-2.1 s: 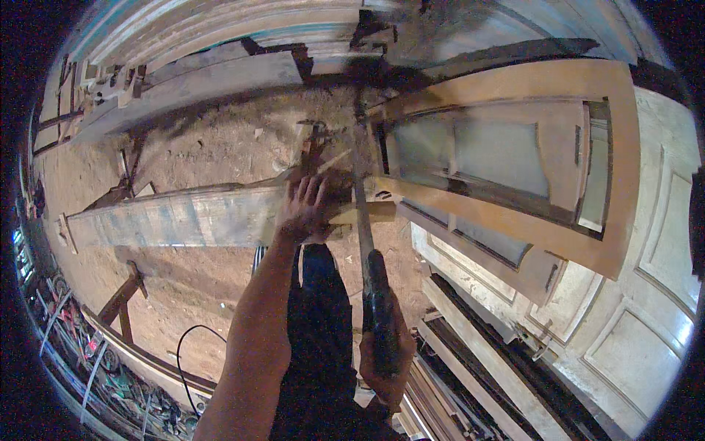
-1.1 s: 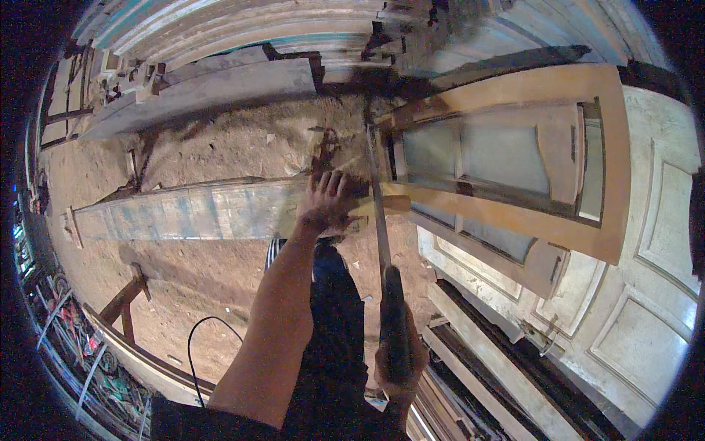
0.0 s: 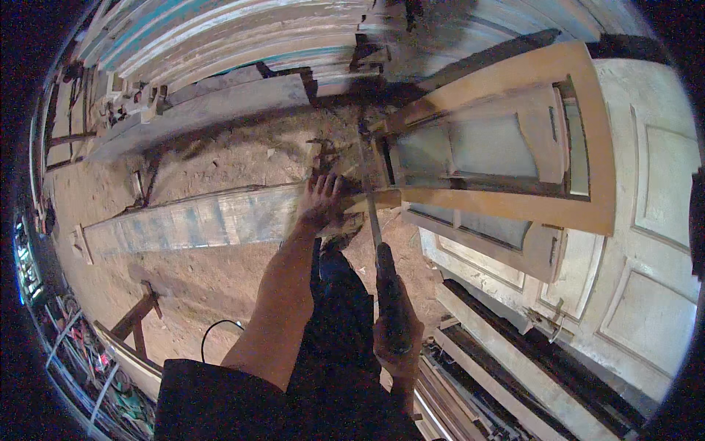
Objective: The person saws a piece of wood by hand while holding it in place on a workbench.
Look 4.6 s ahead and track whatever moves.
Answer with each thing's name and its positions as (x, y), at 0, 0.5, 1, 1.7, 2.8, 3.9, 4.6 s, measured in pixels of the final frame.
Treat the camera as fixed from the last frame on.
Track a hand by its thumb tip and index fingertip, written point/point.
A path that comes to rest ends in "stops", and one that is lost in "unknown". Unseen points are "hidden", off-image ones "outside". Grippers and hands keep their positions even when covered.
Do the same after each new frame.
hand saw with black handle: (380, 244) (384, 254) (388, 277) (382, 249) (384, 252) (387, 225) (387, 224)
left hand: (350, 209)/(341, 175) (337, 210)/(338, 177) (351, 215)/(340, 174) (340, 214)/(334, 172) (326, 203)/(327, 168) (325, 192)/(323, 168) (345, 219)/(336, 180)
right hand: (382, 323)/(400, 287) (383, 325)/(404, 286) (381, 339)/(396, 302) (376, 331)/(399, 286) (360, 328)/(403, 276) (358, 302)/(392, 256) (383, 292)/(399, 257)

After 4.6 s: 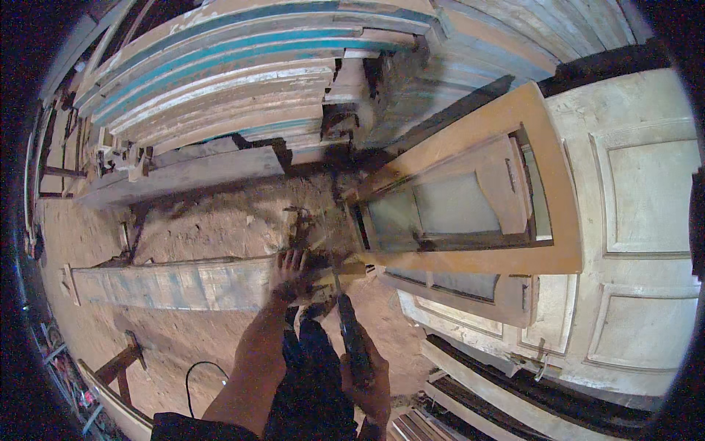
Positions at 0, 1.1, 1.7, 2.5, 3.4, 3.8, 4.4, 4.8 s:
hand saw with black handle: (343, 298) (342, 314) (335, 300) (338, 284) (341, 308) (339, 297) (348, 331) (351, 323)
right hand: (343, 359)/(356, 326) (344, 381)/(361, 352) (341, 369)/(355, 336) (345, 353)/(353, 326) (346, 378)/(360, 344) (342, 363)/(355, 331) (353, 390)/(363, 353) (356, 385)/(365, 350)

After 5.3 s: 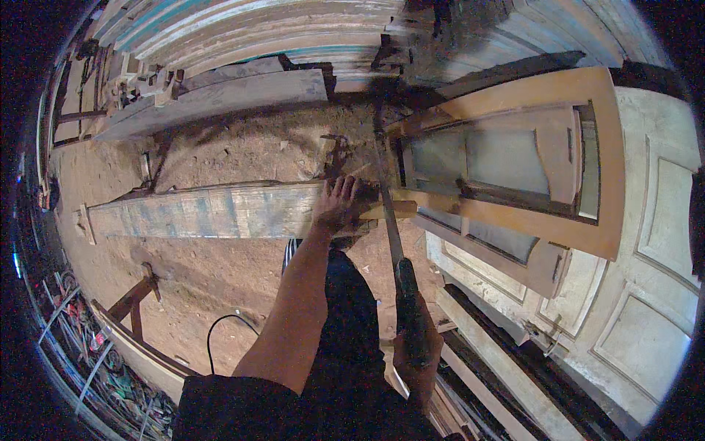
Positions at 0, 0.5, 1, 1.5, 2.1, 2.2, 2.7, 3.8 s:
hand saw with black handle: (400, 255) (398, 232) (386, 212) (388, 216) (401, 280) (396, 235) (393, 210) (395, 260)
right hand: (401, 326)/(412, 289) (397, 298)/(404, 267) (388, 283)/(400, 254) (389, 292)/(402, 262) (389, 307)/(405, 278) (381, 280)/(394, 254) (378, 285)/(397, 249) (382, 341)/(406, 295)

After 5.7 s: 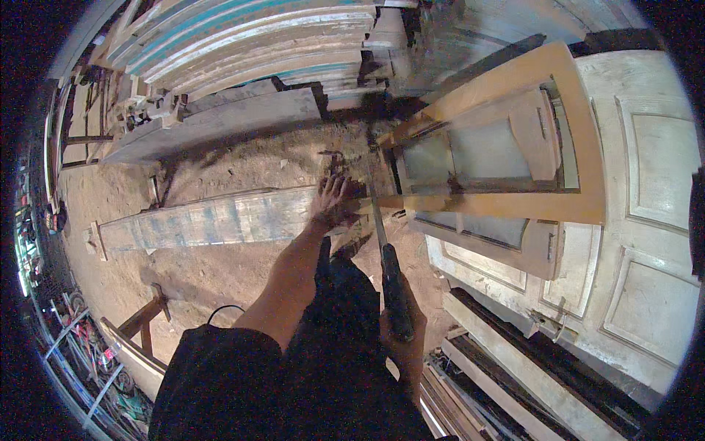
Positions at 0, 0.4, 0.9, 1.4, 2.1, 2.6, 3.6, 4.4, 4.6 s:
hand saw with black handle: (386, 245) (380, 210) (384, 221) (387, 237) (380, 205) (387, 239) (381, 210) (384, 212) (391, 240)
left hand: (354, 216)/(351, 179) (355, 225)/(345, 187) (357, 226)/(348, 190) (353, 222)/(348, 189) (351, 224)/(344, 188) (352, 225)/(347, 188) (344, 225)/(341, 183) (337, 207)/(335, 182) (342, 202)/(342, 181)
right hand: (386, 316)/(401, 278) (384, 278)/(394, 244) (388, 277)/(398, 247) (389, 276)/(399, 247) (380, 259)/(391, 230) (376, 274)/(390, 243) (377, 279)/(396, 240) (367, 283)/(392, 238) (373, 309)/(399, 264)

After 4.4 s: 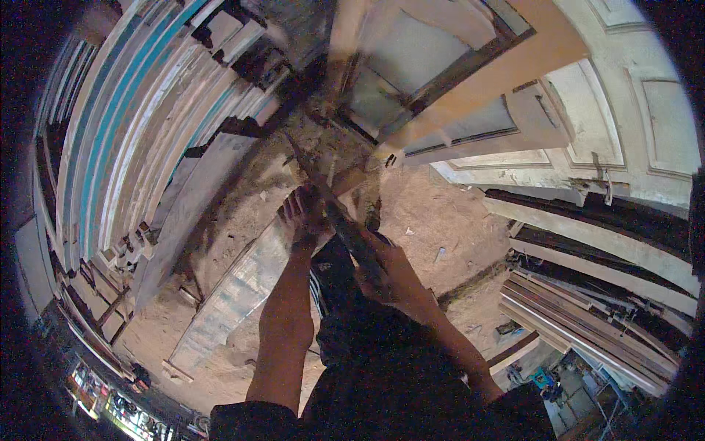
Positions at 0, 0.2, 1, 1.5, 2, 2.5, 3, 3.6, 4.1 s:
hand saw with black handle: (334, 209) (356, 235) (349, 233) (356, 230) (327, 203) (329, 202) (363, 244) (354, 234) (340, 209)
left hand: (318, 210)/(298, 192) (318, 203)/(304, 186) (330, 215)/(300, 191) (346, 213)/(318, 189) (343, 215)/(310, 189) (346, 215)/(312, 185) (341, 210)/(310, 183) (319, 211)/(297, 188) (316, 205)/(296, 186)
right hand: (364, 288)/(360, 228) (381, 312)/(378, 254) (378, 299)/(377, 249) (382, 281)/(377, 243) (363, 262)/(354, 230) (359, 260)/(352, 225) (392, 303)/(384, 259) (372, 314)/(372, 254) (364, 295)/(366, 232)

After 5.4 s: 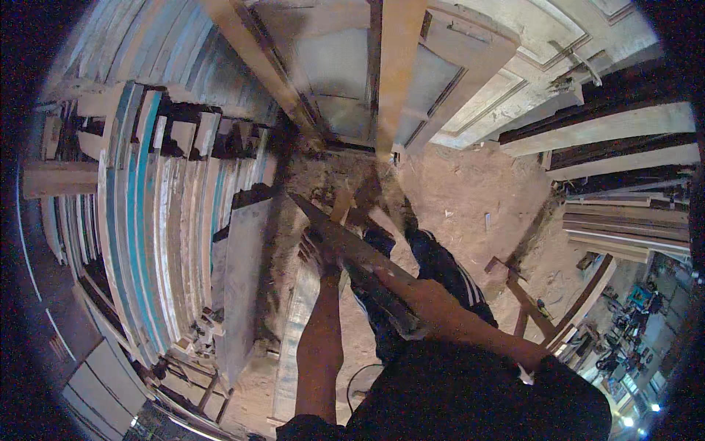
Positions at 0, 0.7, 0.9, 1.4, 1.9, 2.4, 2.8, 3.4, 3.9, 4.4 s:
hand saw with black handle: (352, 254) (361, 250) (350, 261) (360, 259) (365, 260) (354, 269) (352, 260) (352, 259) (352, 255) (357, 252)
left hand: (335, 236)/(307, 228) (334, 231)/(305, 222) (333, 232)/(302, 225) (195, 379)/(157, 369) unknown
right hand: (389, 310)/(372, 262) (394, 316)/(380, 260) (390, 319)/(371, 266) (401, 290)/(386, 268) (405, 291)/(387, 268) (397, 297)/(384, 274) (401, 287)/(380, 264) (413, 284)/(390, 257) (416, 287)/(392, 261) (420, 291)/(393, 261)

